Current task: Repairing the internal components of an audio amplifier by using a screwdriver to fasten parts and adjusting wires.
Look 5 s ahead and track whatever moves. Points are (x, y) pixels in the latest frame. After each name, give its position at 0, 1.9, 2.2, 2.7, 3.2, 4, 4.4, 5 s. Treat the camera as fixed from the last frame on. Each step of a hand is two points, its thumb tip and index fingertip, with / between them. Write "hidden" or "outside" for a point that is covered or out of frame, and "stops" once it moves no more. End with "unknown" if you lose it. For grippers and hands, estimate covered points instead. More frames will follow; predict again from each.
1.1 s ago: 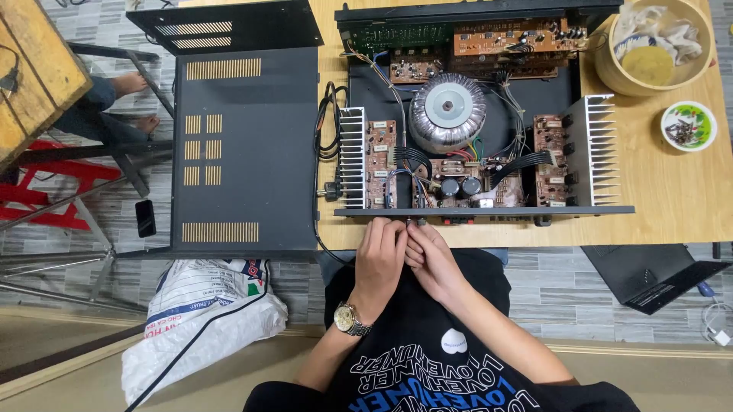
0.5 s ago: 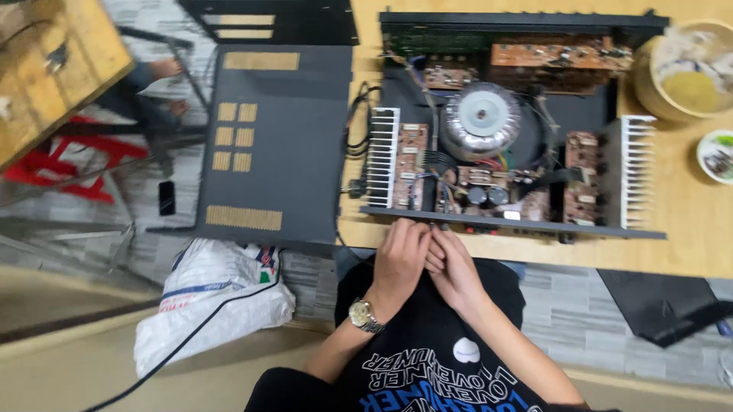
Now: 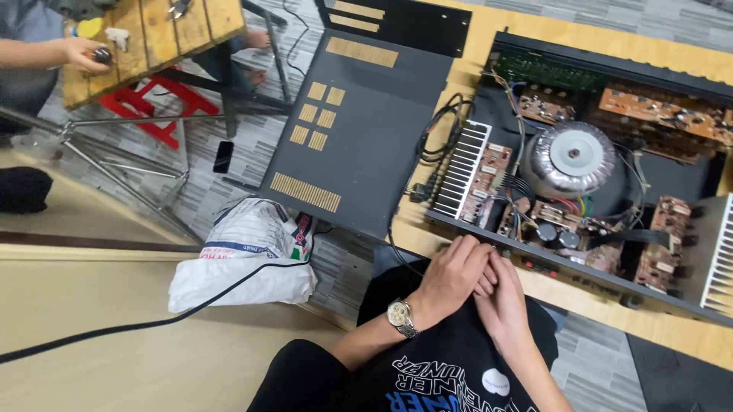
orange and black screwdriver: hidden hidden (237, 167) (255, 219) (398, 226) (471, 240) stops
left hand: (487, 256)/(488, 247) (174, 106)/(184, 116) (278, 166)/(260, 178) (380, 246)/(364, 239) (461, 232)/(465, 238) (454, 245)/(467, 227) stops
right hand: (491, 254)/(495, 270) (497, 251)/(484, 253) (494, 252)/(491, 260) (494, 252)/(489, 259) (496, 248)/(486, 248) (493, 252)/(487, 254) stops

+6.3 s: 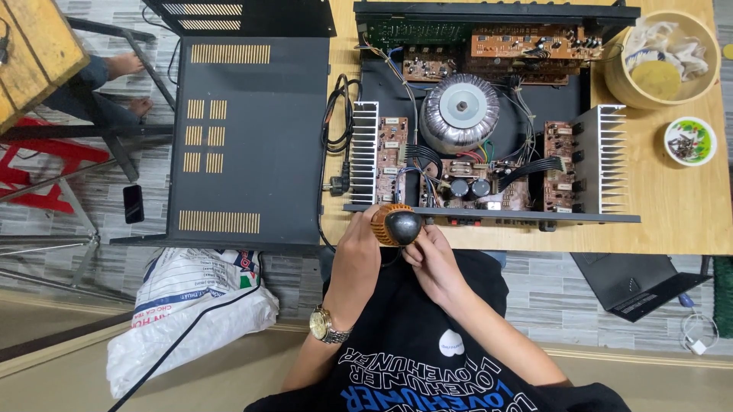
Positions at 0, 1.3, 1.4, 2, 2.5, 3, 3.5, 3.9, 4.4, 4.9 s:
orange and black screwdriver: (396, 225) (397, 224) (396, 224) (400, 224) (398, 226) (399, 227) (403, 231) (408, 234) (527, 304) (596, 120)
left hand: (374, 230)/(387, 204) (373, 229)/(386, 206) (372, 229)/(385, 205) (371, 227)/(387, 205) (372, 227)/(388, 207) (372, 224)/(388, 205) (371, 226)/(388, 208) (373, 226)/(387, 212) (409, 260)/(420, 250) (458, 133)/(467, 139)
right hand: (413, 227)/(410, 227) (414, 229)/(414, 226) (413, 228)/(414, 226) (412, 228)/(412, 226) (415, 223)/(408, 229) (413, 225)/(414, 228) (408, 227)/(413, 230) (410, 234)/(419, 235) (511, 328)/(530, 286) (559, 157)/(611, 70)

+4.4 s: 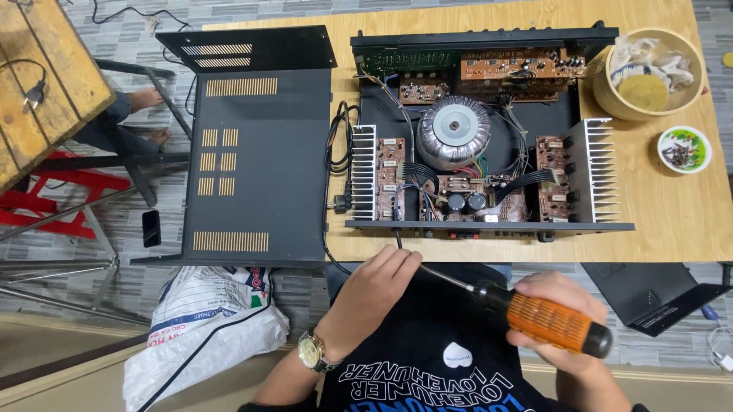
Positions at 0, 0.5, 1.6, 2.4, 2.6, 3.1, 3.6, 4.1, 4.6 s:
orange and black screwdriver: (521, 311) (569, 136) (461, 29) (443, 40) (445, 39) (448, 35) (447, 21) hidden hidden
left hand: (408, 273)/(418, 262) (448, 152)/(456, 157) (450, 71)/(449, 71) (447, 68)/(444, 66) (447, 74)/(446, 67) (448, 61)/(448, 73) (446, 54)/(446, 32) (442, 63)/(451, 14) (438, 53)/(451, 13)
right hand: (507, 335)/(524, 294) (536, 170)/(575, 92) (447, 31)/outside (436, 32)/outside (435, 31)/outside (432, 39)/(430, 1) (436, 21)/(436, 2) (431, 31)/(448, 8) (427, 31)/(454, 1)

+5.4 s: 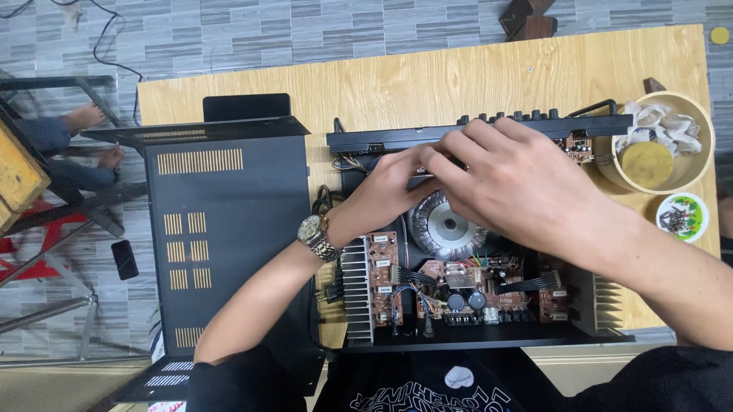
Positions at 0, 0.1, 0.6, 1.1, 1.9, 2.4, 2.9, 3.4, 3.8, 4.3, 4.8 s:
left hand: (445, 180)/(449, 155) (450, 182)/(454, 145) (450, 185)/(455, 143) (450, 182)/(454, 134) (440, 184)/(470, 142) (447, 184)/(467, 144) (449, 182)/(466, 154) (450, 182)/(466, 148) (453, 186)/(456, 157) (445, 187)/(451, 148) (443, 181)/(448, 168)
right hand: (455, 181)/(443, 160) (426, 195)/(443, 157) (463, 193)/(434, 158) (463, 193)/(439, 155) (431, 187)/(453, 159) (451, 164)/(454, 159) (466, 163)/(451, 154) (452, 172)/(448, 154) (408, 202)/(440, 162) (416, 189)/(433, 160) (438, 175)/(426, 162)

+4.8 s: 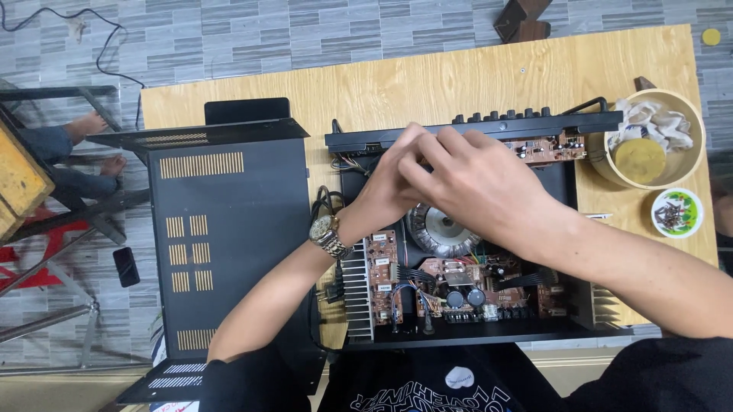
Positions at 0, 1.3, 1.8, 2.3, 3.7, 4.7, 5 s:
orange and black screwdriver: hidden hidden hidden hidden (610, 215) (456, 196) (447, 197)
left hand: (438, 178)/(442, 165) (441, 173)/(444, 128) (441, 180)/(444, 132) (438, 182)/(437, 160) (426, 212)/(429, 203) (252, 218)/(255, 219) (254, 222)/(256, 217)
right hand: (432, 171)/(420, 158) (402, 189)/(434, 137) (447, 163)/(423, 153) (448, 186)/(400, 168) (678, 235)/(706, 184) (456, 220)/(463, 180) (448, 222)/(456, 186)

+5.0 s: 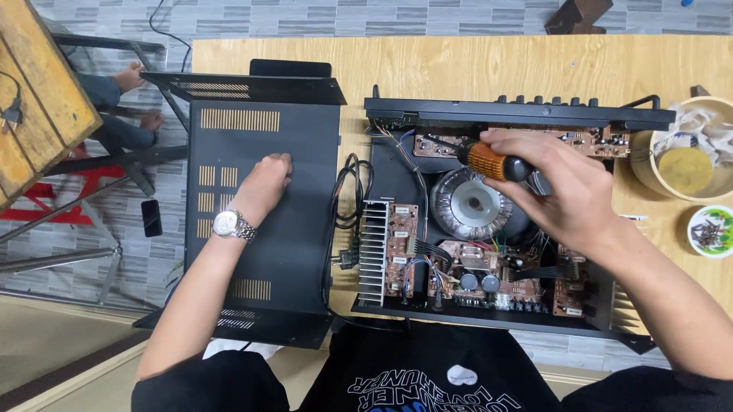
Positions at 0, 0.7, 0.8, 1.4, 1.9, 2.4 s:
orange and black screwdriver: (486, 159) (434, 188) (430, 189) (423, 181) (423, 177) (421, 167)
left hand: (283, 180)/(286, 175) (425, 186)/(430, 155) (422, 200)/(438, 184) (412, 195)/(422, 183) (413, 190)/(419, 175) (415, 182)/(424, 161)
right hand: (481, 186)/(497, 148) (445, 208)/(436, 189) (436, 236)/(428, 229) (417, 221)/(407, 221) (413, 216)/(404, 214) (425, 197)/(410, 192)

